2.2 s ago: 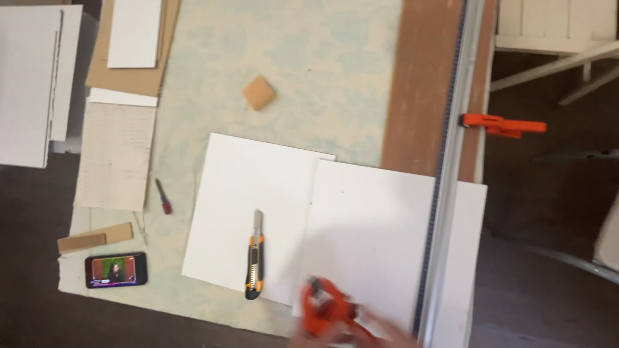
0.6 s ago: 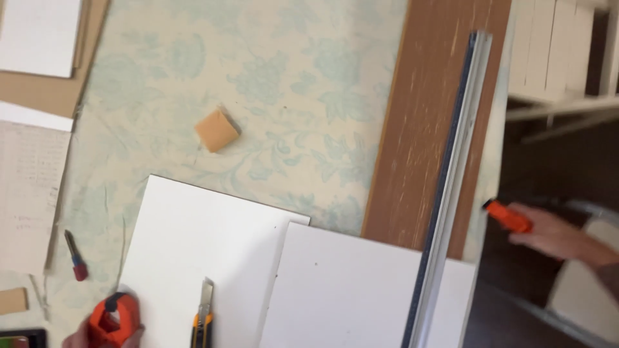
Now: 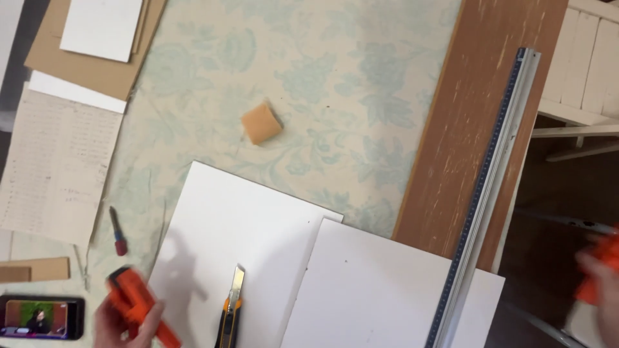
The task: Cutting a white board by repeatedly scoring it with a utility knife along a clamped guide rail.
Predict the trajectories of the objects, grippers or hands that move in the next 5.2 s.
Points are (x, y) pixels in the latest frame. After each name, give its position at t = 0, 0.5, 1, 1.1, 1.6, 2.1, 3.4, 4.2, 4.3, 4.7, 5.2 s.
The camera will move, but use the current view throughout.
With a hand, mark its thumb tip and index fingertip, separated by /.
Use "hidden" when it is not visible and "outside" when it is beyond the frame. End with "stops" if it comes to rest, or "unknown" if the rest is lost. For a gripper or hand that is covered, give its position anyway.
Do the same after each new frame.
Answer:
orange spring clamp: (141, 304) (176, 225) stops
orange spring clamp: (602, 266) (213, 196) stops
long metal guide rail: (477, 220) (477, 220) (470, 214) (472, 213) (405, 209) (314, 196) (309, 200) stops
white board with scored line: (392, 319) (392, 319) (392, 319) (392, 319) (392, 319) (376, 324) (399, 325) (406, 329) (407, 330) (414, 337) outside
left hand: (158, 304)/(122, 292) (202, 225)/(142, 213) outside/(388, 336) outside/(413, 344) outside/(316, 340) (284, 338)/(261, 316) outside/(465, 319) outside/(471, 321) outside/(472, 320) outside/(475, 329) outside
right hand: (583, 255)/(595, 234) (237, 223)/(252, 187) outside/(455, 346) outside (328, 347)/(343, 331) outside (524, 322)/(503, 346) (513, 320)/(494, 321) (502, 332)/(495, 320) (500, 341)/(501, 329) unknown

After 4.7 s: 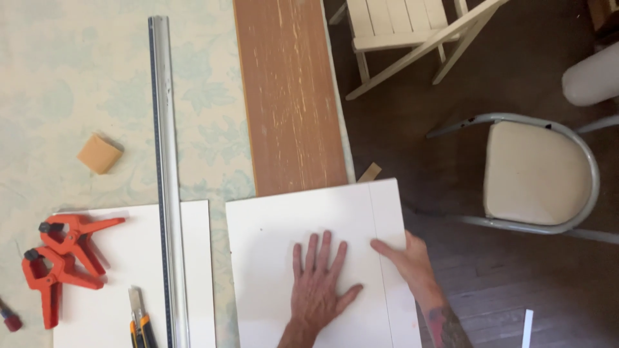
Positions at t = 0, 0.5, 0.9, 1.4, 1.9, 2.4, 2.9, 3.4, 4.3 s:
white board with scored line: (323, 276) (345, 328) (341, 332) (308, 279) (287, 278) (282, 275) stops
yellow and black utility knife: (142, 335) (142, 335) (142, 335) (140, 337) (148, 333) (361, 247) (332, 232) (334, 230) (331, 251)
left hand: (361, 285)/(343, 242) (400, 339)/(374, 310) (392, 340)/(363, 315) (180, 335)/(155, 323) outside (328, 246)/(324, 221) (327, 230)/(319, 199) (319, 250)/(303, 214) (318, 267)/(301, 229)

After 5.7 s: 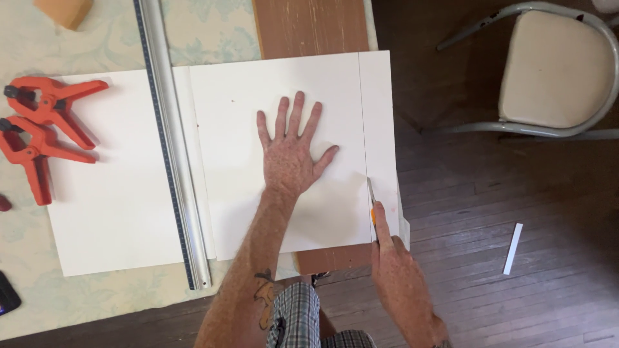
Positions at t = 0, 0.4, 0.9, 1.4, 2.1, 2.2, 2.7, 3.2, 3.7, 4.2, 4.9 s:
yellow and black utility knife: (375, 228) (378, 255) (380, 289) (377, 136) (362, 88) (363, 88) (362, 89) (364, 92) (365, 95) (363, 96) (367, 137)
left hand: (338, 148)/(320, 103) (339, 147)/(320, 103) (338, 144)/(318, 101) (340, 149)/(321, 103) (340, 149)/(321, 105) (340, 149)/(321, 104) (340, 147)/(322, 104) (342, 156)/(324, 112) (348, 250)/(341, 181) stops
right hand: (373, 247)/(378, 205) (374, 277)/(382, 232) (383, 311)/(382, 276) (370, 156)/(383, 117) (361, 107)/(367, 67) (362, 108)/(367, 68) (361, 108)/(369, 68) (363, 108)/(369, 67) (366, 113)/(364, 68) (366, 113)/(364, 68) (368, 154)/(368, 112)

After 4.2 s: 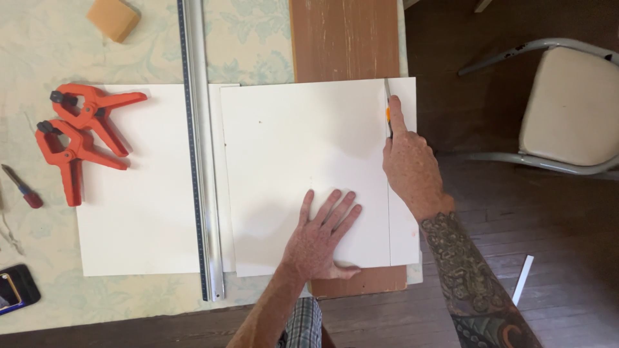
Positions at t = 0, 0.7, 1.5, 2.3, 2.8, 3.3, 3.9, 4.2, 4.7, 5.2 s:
yellow and black utility knife: (390, 126) (391, 166) (392, 239) (397, 311) (406, 189) (394, 121) (393, 120) (392, 118) (390, 133) (393, 184)
right hand: (391, 142)/(393, 99) (391, 184)/(393, 142) (388, 258)/(396, 213) (398, 337)/(401, 289) (399, 210)/(410, 171) (391, 137)/(399, 98) (392, 135)/(395, 97) (393, 135)/(395, 95) (391, 150)/(391, 109) (394, 202)/(394, 162)

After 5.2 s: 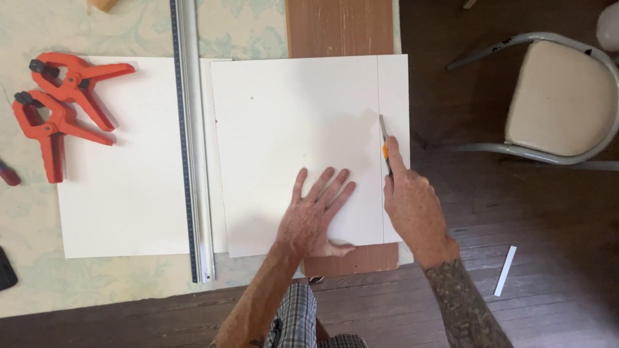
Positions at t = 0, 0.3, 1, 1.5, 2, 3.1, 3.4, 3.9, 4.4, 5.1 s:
yellow and black utility knife: (388, 161) (388, 190) (392, 267) (392, 289) (403, 190) (384, 93) (385, 103) (384, 143) (387, 184) (390, 238)
right hand: (389, 180)/(389, 140) (388, 212)/(389, 172) (388, 290)/(398, 245) (391, 314)/(394, 273) (396, 218)/(408, 175) (386, 112)/(388, 71) (387, 119)/(387, 79) (387, 161)/(387, 121) (388, 202)/(388, 162) (386, 258)/(392, 218)

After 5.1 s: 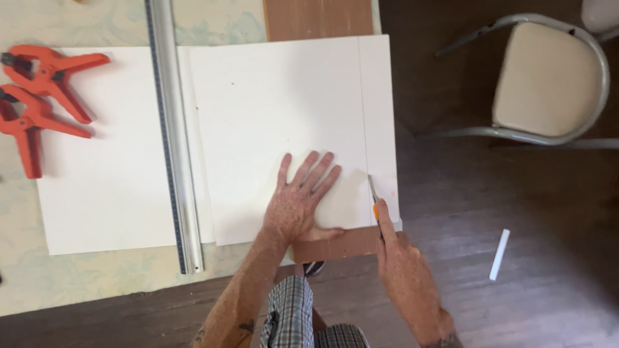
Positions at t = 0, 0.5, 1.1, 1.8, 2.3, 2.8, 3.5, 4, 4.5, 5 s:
yellow and black utility knife: (378, 222) (382, 263) (377, 280) (372, 78) (370, 77) (371, 77) (369, 76) (369, 82) (368, 115) (372, 154)
right hand: (375, 243)/(380, 202) (380, 288)/(386, 245) (378, 297)/(378, 267) (372, 98)/(377, 56) (370, 96)/(375, 54) (370, 97)/(374, 55) (370, 95)/(373, 54) (371, 100)/(370, 57) (372, 133)/(370, 92) (373, 172)/(372, 132)

